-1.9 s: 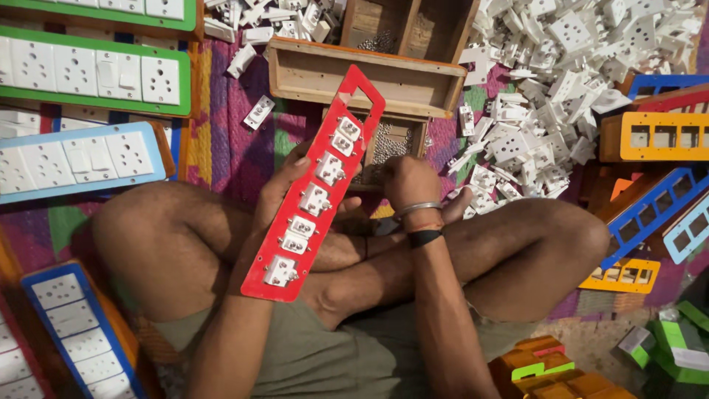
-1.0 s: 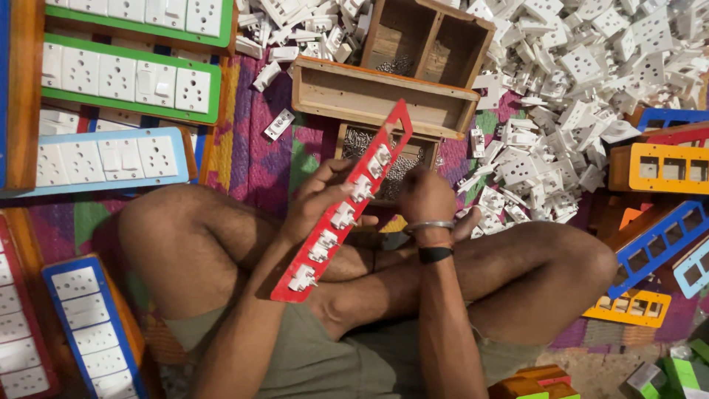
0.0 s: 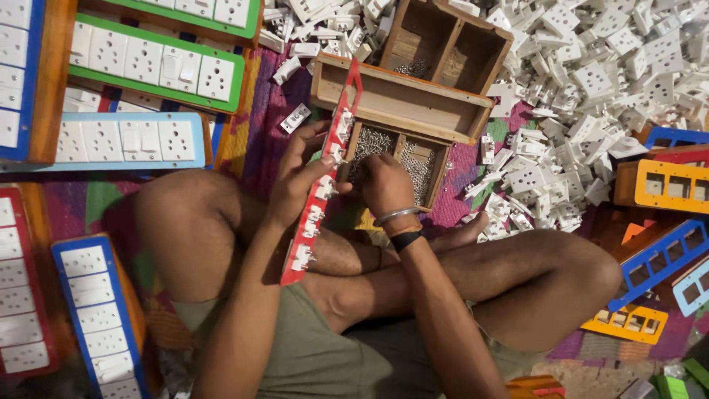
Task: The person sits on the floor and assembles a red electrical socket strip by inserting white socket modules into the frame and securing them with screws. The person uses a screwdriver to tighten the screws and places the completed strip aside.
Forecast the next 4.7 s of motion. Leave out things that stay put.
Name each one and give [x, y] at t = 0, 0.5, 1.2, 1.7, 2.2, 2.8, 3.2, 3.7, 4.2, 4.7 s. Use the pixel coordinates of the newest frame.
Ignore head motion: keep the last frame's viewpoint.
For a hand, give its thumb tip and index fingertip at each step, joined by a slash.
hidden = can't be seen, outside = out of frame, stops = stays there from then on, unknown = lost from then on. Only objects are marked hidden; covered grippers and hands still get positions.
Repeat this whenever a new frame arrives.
red socket strip faceplate: [326, 181] [337, 191] [347, 187] [353, 186] [356, 188] [331, 177] [332, 187] [335, 190] [342, 197] [356, 208]
left hand: [328, 157]/[327, 123] [363, 192]/[351, 145] [370, 194]/[352, 148] [358, 190]/[365, 158] [375, 205]/[377, 162] [315, 154]/[345, 132] [317, 154]/[359, 140] [320, 160]/[364, 150] [338, 174]/[353, 140] [366, 191]/[377, 161]
right hand: [364, 175]/[364, 169] [369, 168]/[373, 165] [418, 166]/[413, 159] [394, 166]/[393, 162] [426, 158]/[415, 161] [398, 186]/[393, 181] [398, 184]/[399, 185] [404, 186]/[408, 188] [404, 176]/[408, 173] [397, 169]/[398, 166]

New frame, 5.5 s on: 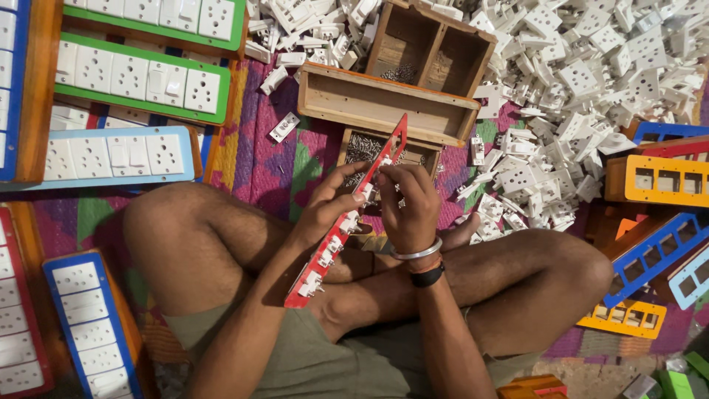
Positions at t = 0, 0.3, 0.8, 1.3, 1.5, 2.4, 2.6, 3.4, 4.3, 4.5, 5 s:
red socket strip faceplate: [348, 215] [350, 215] [352, 214] [352, 215] [353, 216] [360, 219] [361, 219] [364, 219] [359, 170] [326, 155] [323, 155]
left hand: [359, 198]/[367, 166] [361, 200]/[369, 167] [363, 202]/[371, 169] [364, 202]/[370, 168] [366, 204]/[372, 169] [372, 206]/[379, 172] [372, 205]/[380, 173] [372, 204]/[379, 174] [377, 191]/[370, 126] [346, 172]/[334, 113] [343, 173]/[330, 112]
right hand: [382, 174]/[385, 168] [380, 176]/[384, 168] [380, 179]/[385, 171] [382, 177]/[385, 169] [384, 175]/[391, 171] [394, 171]/[409, 175] [395, 172]/[409, 177] [395, 175]/[412, 181] [461, 155]/[438, 175] [454, 147]/[460, 149] [513, 143]/[539, 134]

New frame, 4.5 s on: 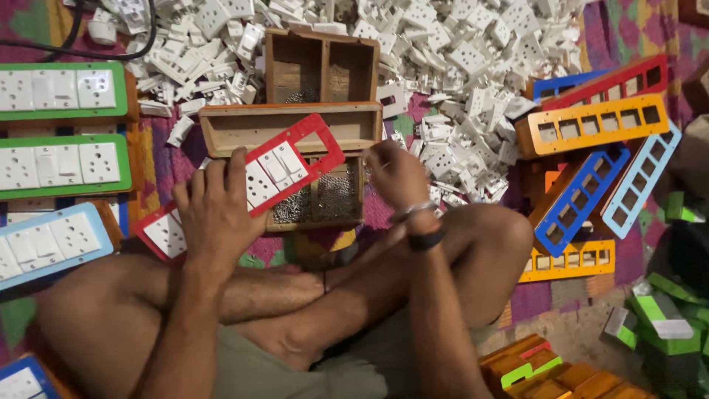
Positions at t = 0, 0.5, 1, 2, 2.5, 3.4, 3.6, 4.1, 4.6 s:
red socket strip faceplate: [244, 188] [244, 188] [238, 192] [248, 192] [241, 194] [218, 193] [216, 192] [222, 197] [227, 196]
white socket module: hidden hidden [448, 135] [329, 159] [317, 159] [288, 146] [287, 145] [294, 154] [300, 154]
left hand: [269, 199]/[239, 148] [269, 200]/[237, 147] [265, 210]/[243, 151] [269, 214]/[257, 152] [263, 211]/[249, 150] [246, 196]/[221, 146] [249, 198]/[219, 148] [245, 206]/[228, 151] [251, 210]/[234, 153]
right hand: [367, 151]/[375, 150] [432, 132]/[452, 119] [433, 138]/[442, 129] [333, 168]/[343, 177] [337, 166]/[349, 178] [292, 201]/[284, 186] [288, 202]/[289, 199] [321, 171]/[319, 171] [320, 168]/[322, 165]

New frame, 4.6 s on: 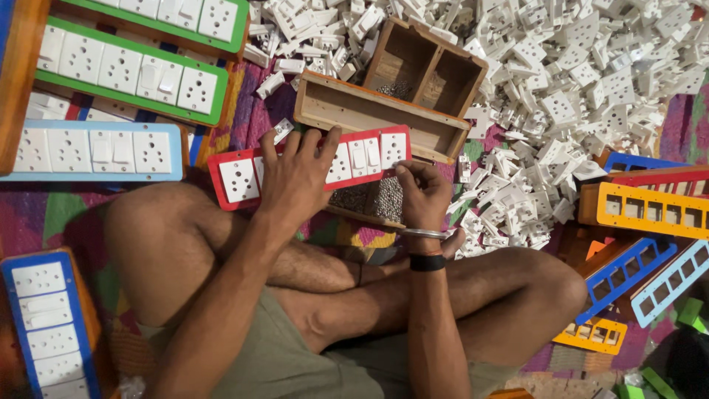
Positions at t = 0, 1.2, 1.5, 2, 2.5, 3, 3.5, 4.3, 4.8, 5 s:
red socket strip faceplate: [311, 167] [311, 157] [309, 164] [327, 182] [326, 183] [333, 184] [375, 199] [329, 238] [323, 233] [324, 233]
white socket module: [393, 150] [387, 134] [389, 145] [403, 177] [403, 178] [410, 177] [453, 187] [357, 157] stops
left hand: [326, 187]/[334, 129] [331, 174]/[324, 119] [326, 182]/[332, 125] [335, 194]/[353, 146] [338, 200]/[353, 147] [344, 205]/[357, 150] [382, 219]/[451, 211] [331, 223]/[344, 174] [320, 202]/[359, 195] [322, 201]/[361, 195]
right hand: [400, 168]/[401, 165] [357, 189]/[351, 181] [374, 184]/[375, 179] [417, 163]/[414, 159] [415, 166]/[416, 160] [419, 164]/[421, 158] [481, 178]/[470, 173] [389, 206]/[385, 201] [375, 208]/[376, 210] [374, 205]/[375, 206]

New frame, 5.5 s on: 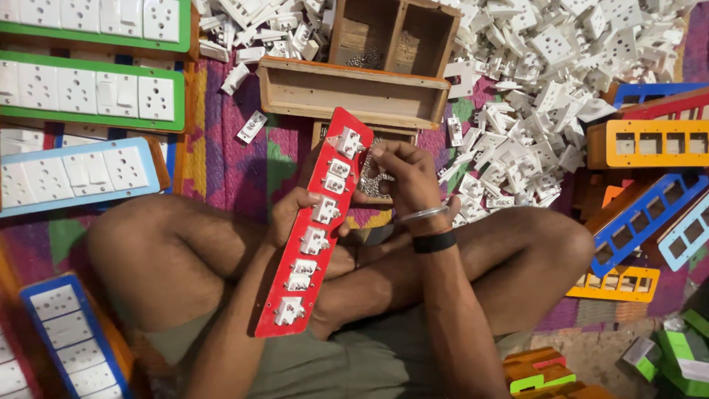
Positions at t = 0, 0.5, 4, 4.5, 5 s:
red socket strip faceplate: [317, 226] [320, 235] hidden [325, 134] [325, 145]
white socket module: [348, 143] [355, 150] hidden [330, 135] [336, 137]
right hand: [379, 152]/[375, 153] [380, 159]/[378, 162] outside outside outside

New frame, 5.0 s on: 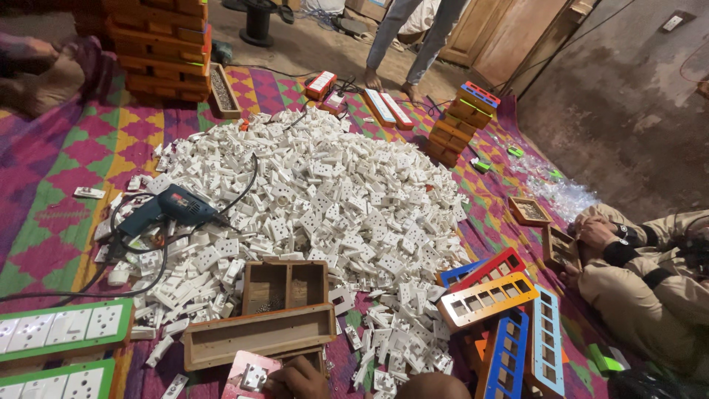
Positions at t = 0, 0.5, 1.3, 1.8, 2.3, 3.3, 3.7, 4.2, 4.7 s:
red socket strip faceplate: [247, 388] outside outside outside outside outside outside outside outside
white socket module: [255, 378] [257, 377] [267, 383] [259, 370] [262, 368] [234, 398] [257, 391] [287, 381] [292, 393]
left hand: [278, 376]/[280, 373] [264, 385]/[272, 381] outside outside outside outside outside outside outside/[281, 389]
right hand: [586, 279]/[574, 277] [558, 287]/[547, 282] [284, 389]/[290, 381] outside/[278, 376] [291, 396]/[277, 378] outside [307, 395]/[307, 388] [299, 379]/[304, 372] [302, 386]/[302, 378]

